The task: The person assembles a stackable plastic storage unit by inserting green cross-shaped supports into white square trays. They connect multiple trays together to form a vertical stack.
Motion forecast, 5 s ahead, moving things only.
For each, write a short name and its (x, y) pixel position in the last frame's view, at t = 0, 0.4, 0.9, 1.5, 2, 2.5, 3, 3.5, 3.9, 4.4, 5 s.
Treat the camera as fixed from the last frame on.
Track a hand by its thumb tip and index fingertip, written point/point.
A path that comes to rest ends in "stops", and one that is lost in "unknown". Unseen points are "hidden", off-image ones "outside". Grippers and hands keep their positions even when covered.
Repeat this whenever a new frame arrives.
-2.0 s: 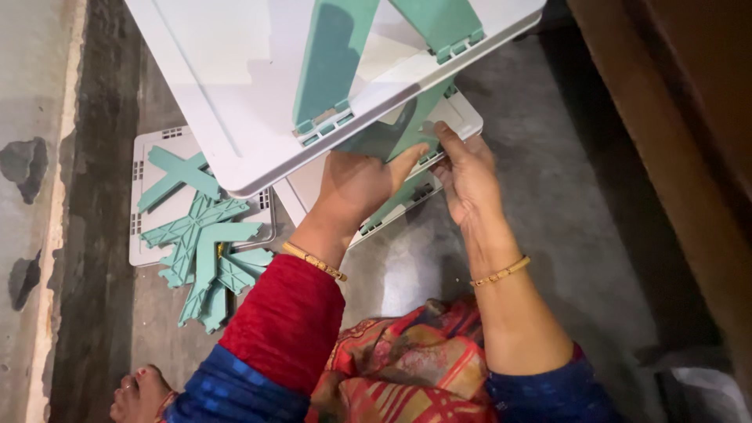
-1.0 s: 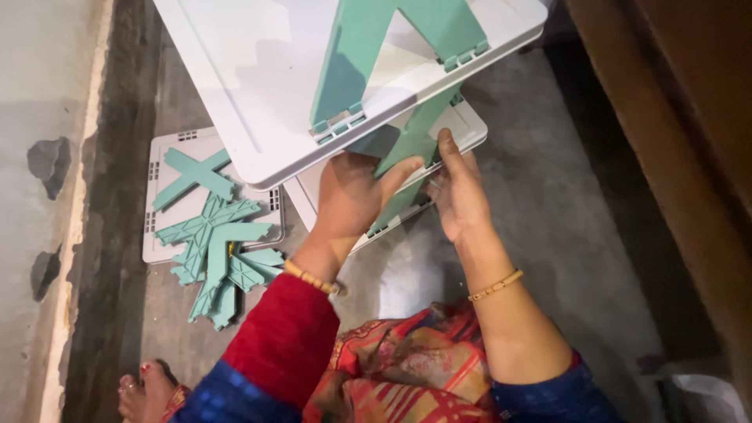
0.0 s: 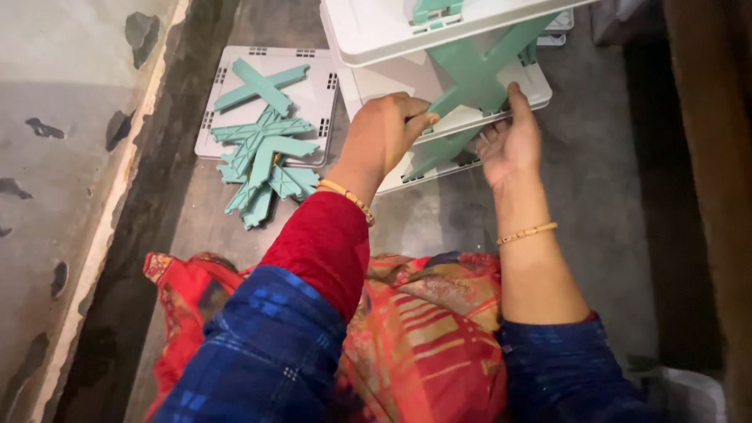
white and green stacking rack: (441, 65) (442, 80) (449, 79) (447, 84) (442, 99) (444, 86) (445, 86) (434, 80) (424, 65) (422, 55) (415, 71)
left hand: (436, 117)/(424, 120) (437, 121)/(428, 118) (440, 120)/(427, 123) (434, 124)/(424, 121) (431, 130)/(406, 123) (429, 124)/(417, 120) (425, 121)/(415, 120) (418, 123)/(417, 120) (417, 119)/(416, 114) (366, 139)/(352, 136) (390, 127)/(407, 136)
right hand: (515, 87)/(498, 85) (516, 89)/(499, 88) (517, 85)/(499, 88) (523, 88)/(507, 90) (518, 93)/(507, 85) (510, 81)/(499, 76) (517, 84)/(500, 81) (507, 83)/(491, 84) (511, 86)/(491, 84) (407, 119)/(405, 98) (423, 129)/(431, 122)

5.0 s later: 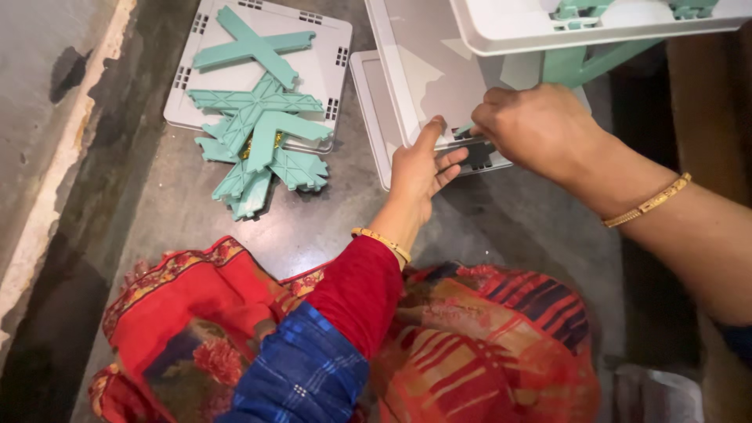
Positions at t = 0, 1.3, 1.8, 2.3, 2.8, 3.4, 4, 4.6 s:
white and green stacking rack: (488, 59) (491, 47) (491, 65) (492, 62) (486, 49) (499, 32) (503, 23) (489, 33)
left hand: (438, 118)/(445, 130) (425, 110)/(434, 125) (437, 117)/(447, 139) (437, 118)/(444, 150) (443, 128)/(450, 133) (446, 117)/(457, 135) (424, 127)/(416, 125) (541, 110)/(527, 113)
right hand: (485, 131)/(495, 125) (494, 122)/(505, 112) (492, 129)/(501, 116) (495, 127)/(499, 119) (510, 128)/(506, 116) (501, 115)/(499, 106) (549, 133)/(548, 117) (549, 118)/(504, 130)

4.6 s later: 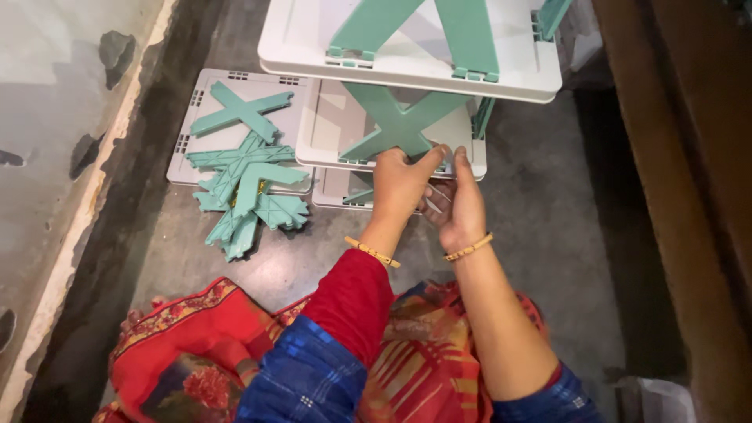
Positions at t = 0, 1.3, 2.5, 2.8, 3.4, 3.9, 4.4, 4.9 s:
white and green stacking rack: (399, 94) (407, 98) (407, 97) (408, 100) (418, 94) (412, 96) (416, 100) (411, 91)
left hand: (445, 147)/(441, 150) (451, 163)/(438, 164) (443, 181)/(440, 173) (439, 186)/(441, 173) (436, 171)/(415, 154) (432, 153)/(429, 157) (438, 156)/(430, 166) (454, 139)/(429, 158)
right hand: (465, 151)/(438, 164) (465, 157)/(448, 166) (473, 171)/(457, 166) (471, 169)/(453, 162) (473, 163)/(458, 161) stops

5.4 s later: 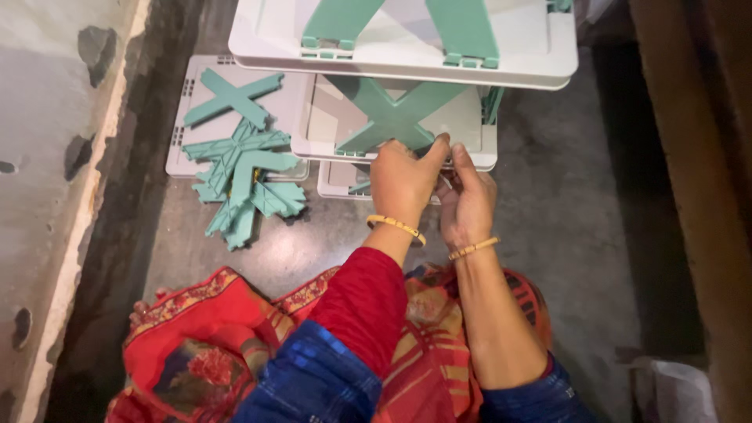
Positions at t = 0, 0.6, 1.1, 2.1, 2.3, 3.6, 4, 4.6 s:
white and green stacking rack: (397, 88) (405, 84) (402, 85) (389, 88) (391, 89) (398, 111) (407, 105) (410, 72)
left hand: (448, 138)/(424, 167) (445, 204)/(444, 172) (433, 164)/(426, 152) (443, 157)/(434, 152) (444, 156)/(440, 147) (437, 127)/(418, 155) (444, 123)/(420, 155) (379, 121)/(359, 115)
right hand: (461, 146)/(449, 148) (463, 139)/(457, 131) (476, 140)/(453, 141) (465, 144)/(444, 137) (459, 147)/(445, 134) (447, 134)/(429, 125) (457, 136)/(431, 135) (481, 125)/(441, 124)

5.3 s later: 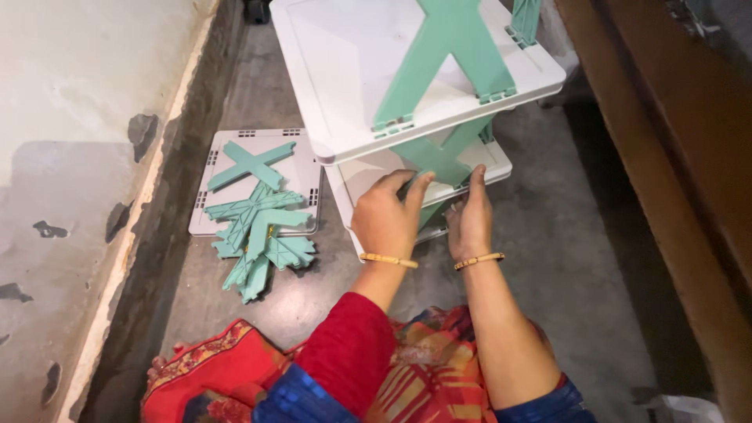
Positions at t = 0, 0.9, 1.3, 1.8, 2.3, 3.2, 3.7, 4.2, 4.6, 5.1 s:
white square tray: (259, 180) (259, 180) (259, 180) (259, 180) (259, 180) (234, 170) (244, 170) (243, 176) (239, 162) (216, 122)
left hand: (430, 175)/(412, 176) (394, 171)/(375, 153) (339, 148)/(320, 158) (368, 201)/(367, 206) (304, 220)/(305, 217) (209, 204)/(172, 211) (204, 205)/(180, 217) (200, 206)/(181, 219) (190, 205)/(185, 216) (150, 209)/(155, 219)
right hand: (483, 170)/(461, 165) (473, 181)/(496, 173) (460, 197)/(469, 193) (496, 189)/(493, 179) (413, 200)/(415, 197) (293, 221)/(300, 198) (307, 215)/(308, 198) (319, 202)/(320, 197) (277, 195)/(273, 185) (205, 142)/(209, 130)

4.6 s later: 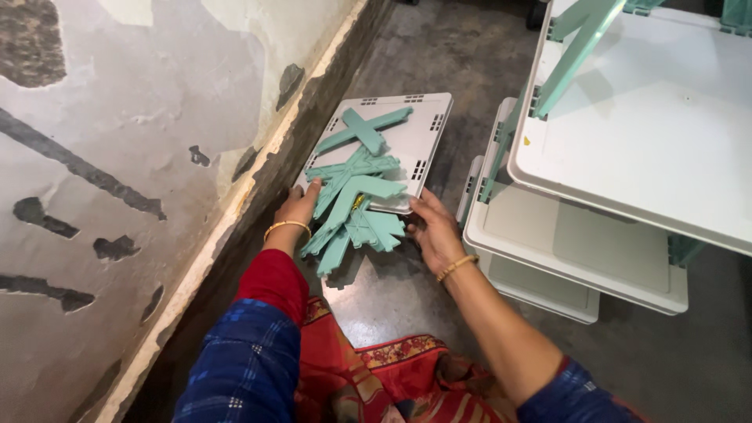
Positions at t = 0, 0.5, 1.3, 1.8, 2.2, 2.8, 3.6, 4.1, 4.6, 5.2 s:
white square tray: (376, 153) (381, 109) (383, 20) outside hidden hidden outside outside outside outside
left hand: (318, 181)/(300, 187) (290, 176)/(281, 184) (291, 188)/(279, 173) (98, 169)/(181, 169) outside/(364, 33) unknown
right hand: (415, 202)/(411, 189) (384, 130)/(388, 118) (564, 153)/(526, 93) unknown

